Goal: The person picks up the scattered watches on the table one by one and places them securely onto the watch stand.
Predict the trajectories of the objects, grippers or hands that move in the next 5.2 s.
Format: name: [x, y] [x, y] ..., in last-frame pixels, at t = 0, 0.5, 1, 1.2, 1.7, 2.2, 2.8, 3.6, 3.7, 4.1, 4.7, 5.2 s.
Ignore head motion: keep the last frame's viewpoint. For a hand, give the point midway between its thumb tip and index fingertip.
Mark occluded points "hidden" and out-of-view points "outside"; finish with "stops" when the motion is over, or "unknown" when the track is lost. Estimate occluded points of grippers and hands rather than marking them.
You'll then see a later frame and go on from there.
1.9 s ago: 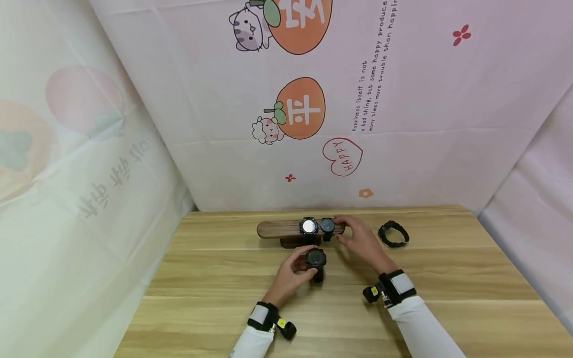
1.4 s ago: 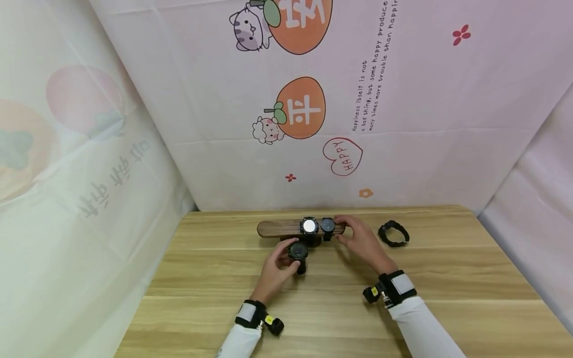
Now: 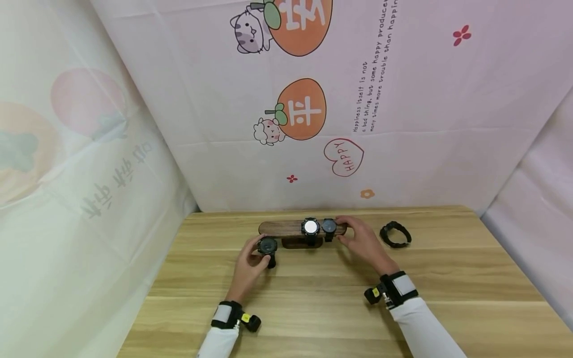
black digital watch: [268, 248] [262, 246] [258, 246] [256, 246] [255, 244] [255, 241] [255, 238] [257, 234] [257, 234] [260, 232] [263, 230] [265, 230]
left hand: [273, 244] [268, 244] [264, 243] [262, 243] [261, 241] [261, 239] [261, 236] [262, 232] [263, 231] [264, 229] [268, 228] [269, 228]

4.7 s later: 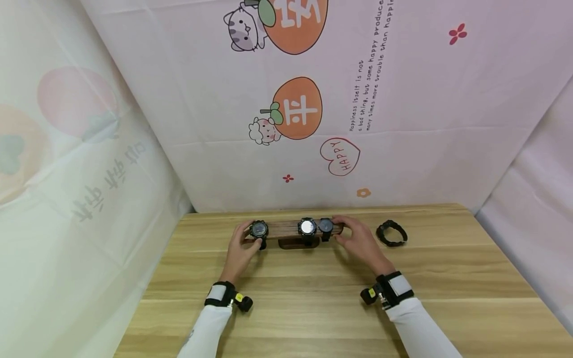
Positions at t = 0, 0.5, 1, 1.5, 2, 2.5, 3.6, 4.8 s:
black digital watch: [260, 231] [261, 230] [263, 231] [266, 230] [267, 230] [270, 231] [275, 229] [279, 229]
left hand: [264, 229] [265, 229] [269, 229] [273, 229] [273, 230] [276, 230] [281, 230] [284, 229]

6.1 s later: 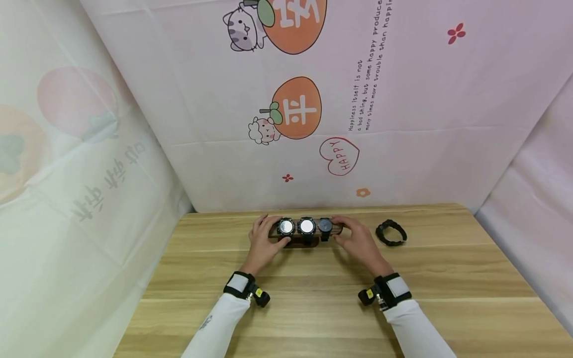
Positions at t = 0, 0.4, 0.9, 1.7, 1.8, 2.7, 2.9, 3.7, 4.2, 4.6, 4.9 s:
left hand: [291, 228] [293, 227] [294, 227] [293, 227] [293, 228] [280, 229] [276, 231] [290, 252] [297, 255] stops
right hand: [338, 228] [338, 229] [338, 228] [338, 229] [338, 229] [344, 229] [348, 230] [375, 235] [386, 236] stops

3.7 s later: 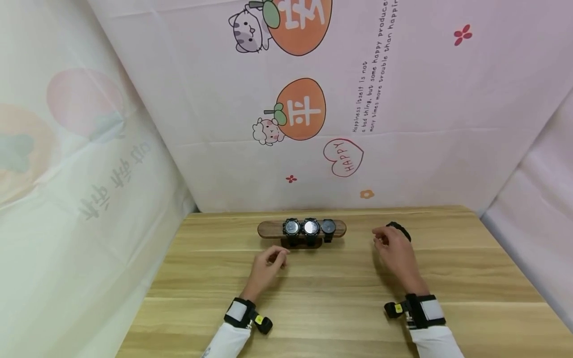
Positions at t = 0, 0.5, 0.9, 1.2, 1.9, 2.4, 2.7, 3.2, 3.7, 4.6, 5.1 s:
black digital watch: [397, 231] [392, 232] [391, 233] [391, 233] [388, 235] [384, 237] [381, 240] [376, 243] [371, 244] [361, 246] [355, 248]
left hand: [293, 253] [301, 256] [302, 259] stops
right hand: [379, 237] [390, 238] [392, 238] [391, 239] [389, 244] [386, 247] [386, 248] [384, 251] [380, 252] [371, 256] [366, 257]

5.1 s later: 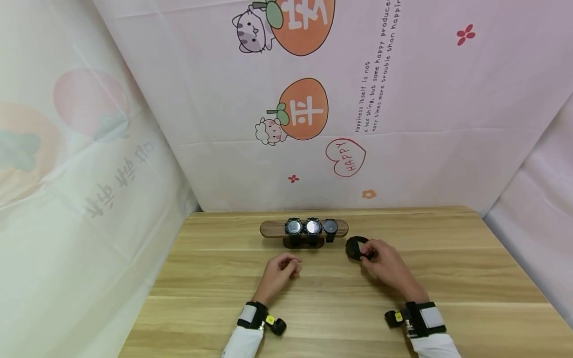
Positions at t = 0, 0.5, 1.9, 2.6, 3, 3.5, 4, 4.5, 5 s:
black digital watch: [357, 248] [352, 250] [340, 254] [335, 258] [331, 262] [330, 264] stops
left hand: [305, 261] [306, 261] [315, 260] [327, 258] [332, 261] [332, 263] [332, 263] [329, 263] [328, 264]
right hand: [368, 256] [364, 258] [353, 263] [349, 267] [347, 269] [344, 269] [341, 263] stops

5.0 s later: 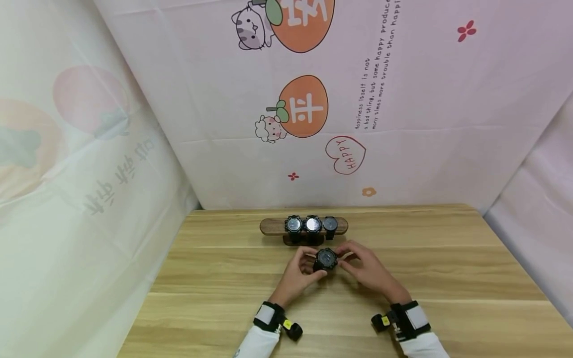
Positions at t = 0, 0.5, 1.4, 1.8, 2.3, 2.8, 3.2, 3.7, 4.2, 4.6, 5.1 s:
right hand: [341, 259] [335, 260] [336, 259] [336, 259] [335, 258] [353, 247] [355, 245] [356, 230] [347, 224] stops

